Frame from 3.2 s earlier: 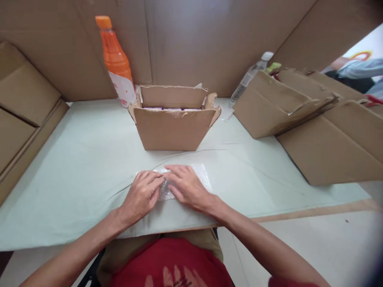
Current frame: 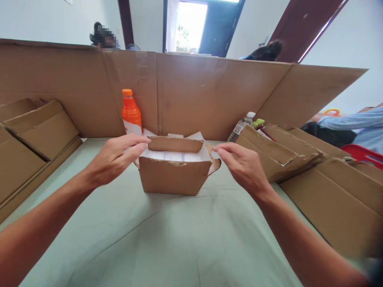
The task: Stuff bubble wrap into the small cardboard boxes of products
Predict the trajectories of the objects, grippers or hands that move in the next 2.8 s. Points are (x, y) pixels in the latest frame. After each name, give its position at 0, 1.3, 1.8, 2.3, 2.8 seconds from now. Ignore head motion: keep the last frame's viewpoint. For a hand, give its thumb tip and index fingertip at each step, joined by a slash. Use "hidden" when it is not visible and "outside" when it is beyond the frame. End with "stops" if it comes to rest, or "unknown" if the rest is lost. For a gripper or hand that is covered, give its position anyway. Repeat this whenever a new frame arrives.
clear bubble wrap sheet: (175, 155) (70, 133) (66, 121) (66, 121) hidden
small open cardboard box: (175, 167) (83, 144) (78, 136) stops
left hand: (144, 145)/(149, 146) (79, 177)/(71, 165) (80, 164)/(77, 157) (82, 166)/(76, 160) (98, 176)/(97, 165)

